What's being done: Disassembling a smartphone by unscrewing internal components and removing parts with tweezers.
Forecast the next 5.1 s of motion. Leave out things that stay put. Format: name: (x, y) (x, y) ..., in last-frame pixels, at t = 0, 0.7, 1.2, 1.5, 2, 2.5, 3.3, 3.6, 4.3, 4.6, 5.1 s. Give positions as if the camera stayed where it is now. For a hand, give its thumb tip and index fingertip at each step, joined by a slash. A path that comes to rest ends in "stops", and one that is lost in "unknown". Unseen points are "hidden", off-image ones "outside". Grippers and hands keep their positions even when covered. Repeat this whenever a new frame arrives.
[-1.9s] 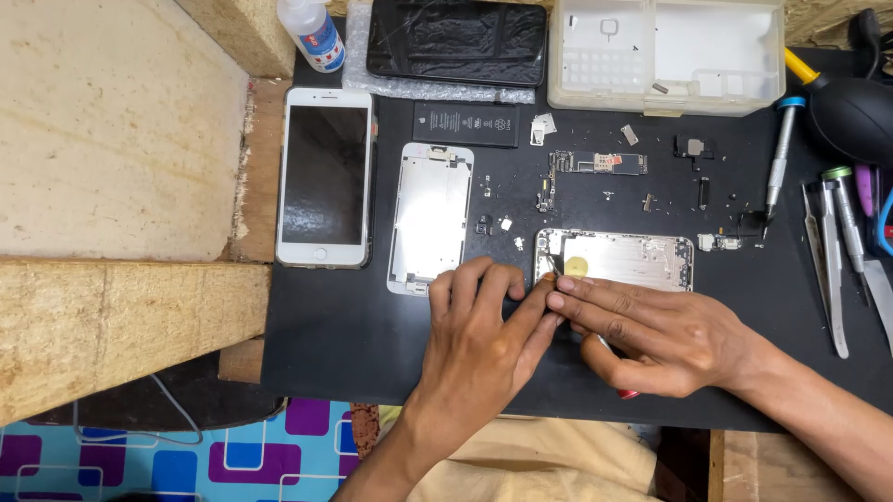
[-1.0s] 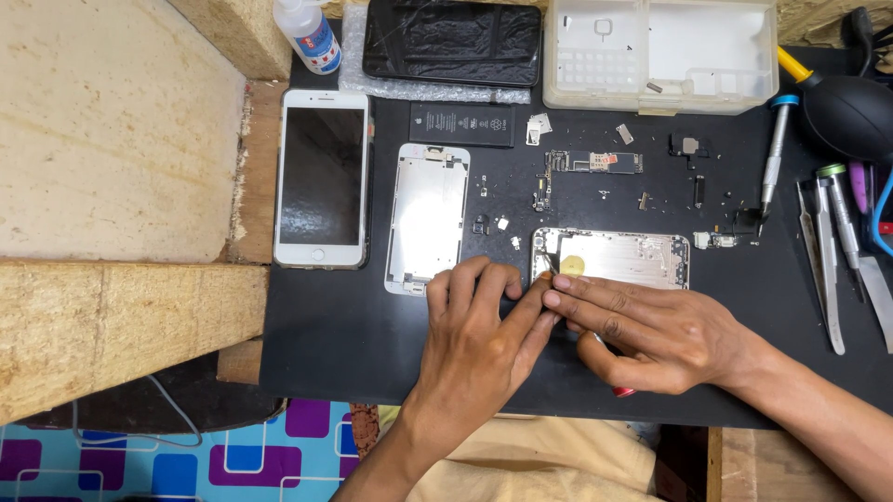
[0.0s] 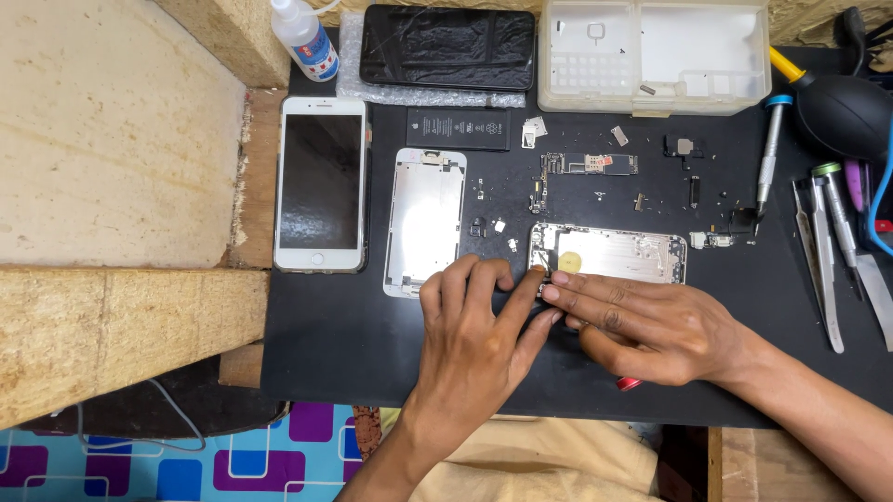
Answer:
red-capped precision screwdriver: (606, 339) (602, 339) (602, 338) (603, 339) (608, 336) (612, 333) (621, 338) (693, 264) (653, 222) (612, 235) (598, 253)
left hand: (550, 309)/(537, 275) (549, 310)/(538, 275) (550, 309)/(536, 275) (550, 308)/(536, 276) (553, 305)/(540, 262) (557, 302)/(541, 254) (560, 302)/(543, 255) (566, 305)/(547, 261) (563, 310)/(541, 268) (562, 309)/(544, 271) (548, 302)/(550, 270)
right hand: (583, 330)/(598, 334) (589, 346)/(598, 337) (592, 352)/(597, 338) (593, 355)/(596, 338) (593, 350)/(600, 334) (587, 320)/(602, 328) (588, 325)/(618, 327) (655, 275)/(695, 254) (621, 243)/(620, 235) (595, 239)/(584, 220) (578, 252)/(576, 236)

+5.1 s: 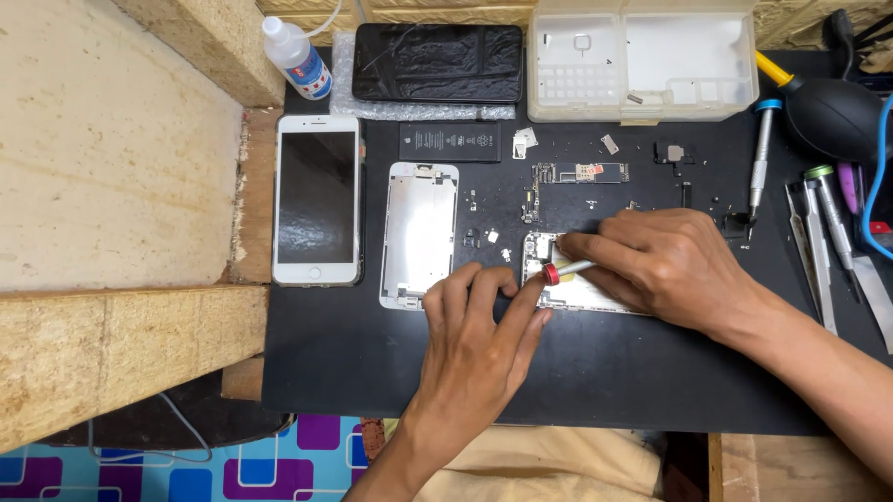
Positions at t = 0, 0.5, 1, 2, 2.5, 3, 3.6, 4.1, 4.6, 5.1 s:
red-capped precision screwdriver: (590, 264) (593, 276) (594, 271) (596, 269) (586, 271) (579, 284) stops
left hand: (541, 313)/(543, 281) (505, 317)/(541, 273) (517, 301)/(529, 266) (533, 275)/(541, 272) (534, 279)/(533, 281) (527, 276)/(532, 286) (522, 278)/(531, 282) (522, 276)/(528, 280) (519, 270)/(526, 275) (525, 267)/(527, 272)
right hand: (570, 263)/(568, 247) (567, 296)/(559, 265) (568, 285)/(563, 266) (557, 270)/(553, 270) (562, 280)/(548, 254) (555, 263)/(561, 256) (562, 266)/(560, 250) (564, 258)/(558, 252) (565, 252)/(555, 250) (562, 275)/(551, 253)

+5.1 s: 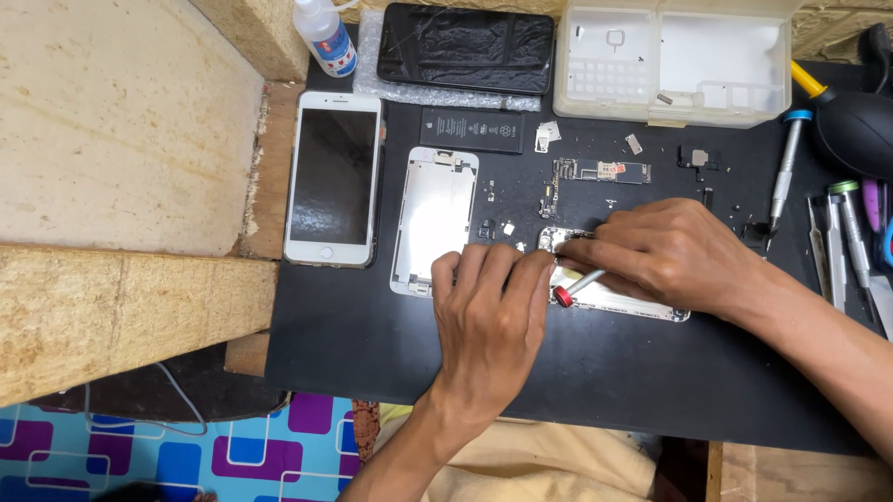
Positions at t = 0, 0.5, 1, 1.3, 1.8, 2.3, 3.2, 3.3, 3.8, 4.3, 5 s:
red-capped precision screwdriver: (596, 275) (586, 273) (585, 272) (585, 273) (586, 272) (585, 273) (585, 273) (586, 274) (587, 275) (583, 279) (579, 284)
left hand: (543, 260)/(545, 265) (536, 266)/(539, 256) (536, 266)/(537, 255) (536, 266)/(536, 257) (536, 267)/(537, 256) (537, 265)/(537, 260) (537, 271)/(536, 253) stops
right hand: (579, 271)/(568, 247) (570, 259)/(566, 244) (564, 259)/(568, 244) (562, 265)/(566, 244) (567, 271)/(563, 247) (555, 264)/(566, 246) (558, 254)/(573, 251) (558, 257)/(570, 252) (571, 253)/(565, 243) (559, 257)/(558, 240) (561, 262)/(561, 245)

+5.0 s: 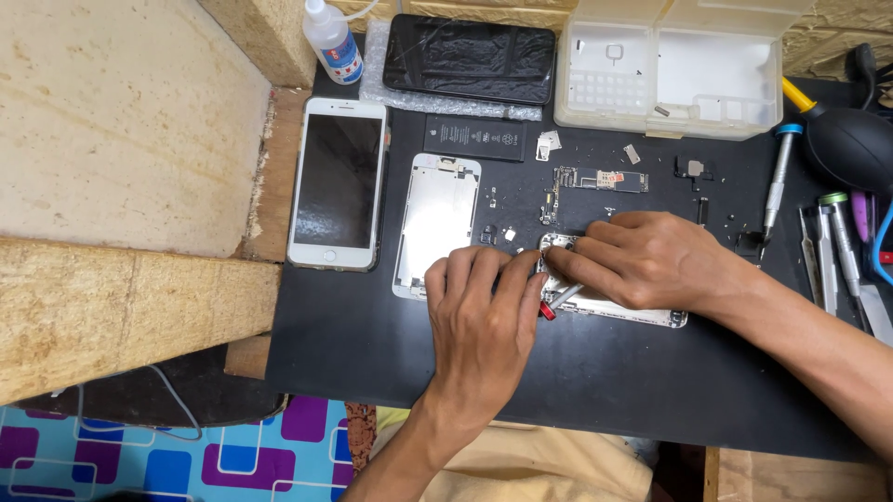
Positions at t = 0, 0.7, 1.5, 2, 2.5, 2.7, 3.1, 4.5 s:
red-capped precision screwdriver: (579, 289) (599, 297) (731, 293) (726, 261) (626, 261) (622, 267) (616, 268) (699, 247)
right hand: (562, 267)/(561, 250) (571, 295)/(566, 260) (679, 297)/(687, 250) (690, 266)/(688, 257) (602, 258)/(595, 249) (604, 254)/(597, 245) (598, 254)/(599, 245) (677, 259)/(657, 239)

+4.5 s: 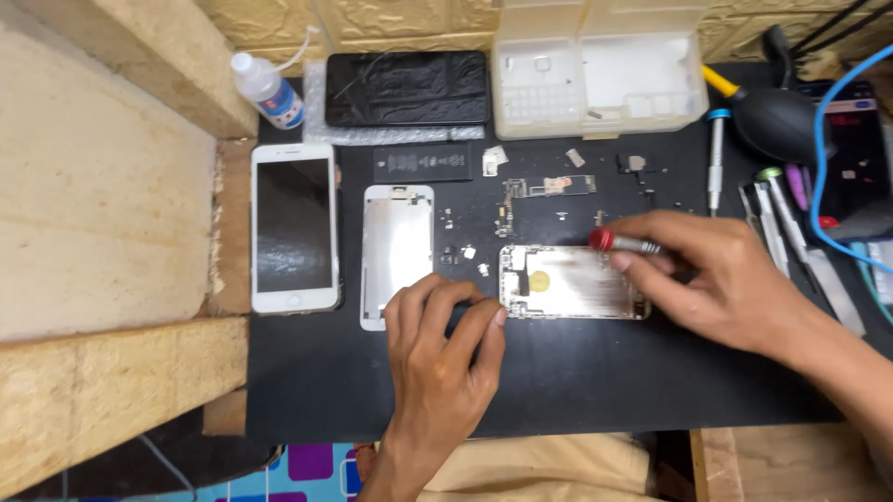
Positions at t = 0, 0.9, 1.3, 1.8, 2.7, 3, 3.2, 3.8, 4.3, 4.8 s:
silver phone rear housing: (573, 282) (573, 284) (571, 288) (575, 334) (554, 352) stops
red-capped precision screwdriver: (642, 247) (624, 278) (634, 277) (635, 323) (646, 250) (652, 249) (658, 246) (643, 274) (645, 265) (638, 265)
left hand: (494, 310)/(499, 317) (486, 335)/(489, 331) (480, 347)/(451, 282) (533, 344)/(512, 269) (520, 337)/(514, 292) (524, 339)/(520, 307) (526, 341)/(521, 306) (528, 299)/(540, 292) (540, 295)/(541, 284) (539, 293)/(540, 290)
right hand: (623, 261)/(603, 244) (588, 331)/(637, 298) (573, 344)/(607, 281) (571, 388)/(622, 333) (642, 260)/(618, 275) (653, 243)/(642, 234) (654, 240)/(665, 239) (632, 273)/(650, 266) (632, 266)/(655, 256) (625, 266)/(648, 257)

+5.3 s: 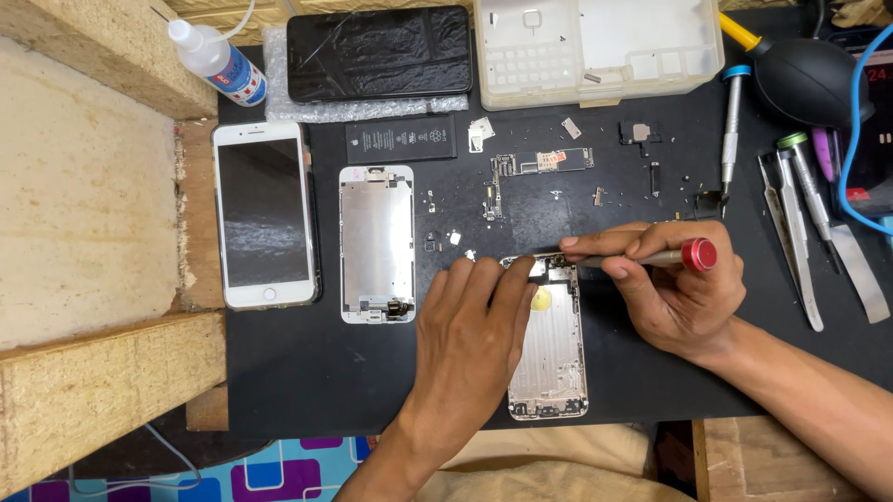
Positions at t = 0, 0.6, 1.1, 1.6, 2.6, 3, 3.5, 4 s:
red-capped precision screwdriver: (635, 259) (635, 256) hidden (596, 258) hidden outside outside (887, 296)
metal tweezers: (788, 243) (788, 243) (788, 243) (788, 243) (788, 243) (788, 243) (788, 243) (772, 223)
left hand: (530, 283)/(529, 266) (530, 284)/(524, 274) (528, 289)/(520, 272) (518, 288)/(519, 276) (528, 290)/(538, 268) (524, 294)/(548, 275) (523, 294)/(551, 276) (515, 289)/(540, 282)
right hand: (613, 260)/(631, 258) (618, 251)/(645, 242) (676, 226)/(685, 218) (589, 250)/(575, 241) (787, 171)/(770, 169) (866, 264)/(870, 258) (830, 271)/(845, 261) (793, 234)/(806, 226)

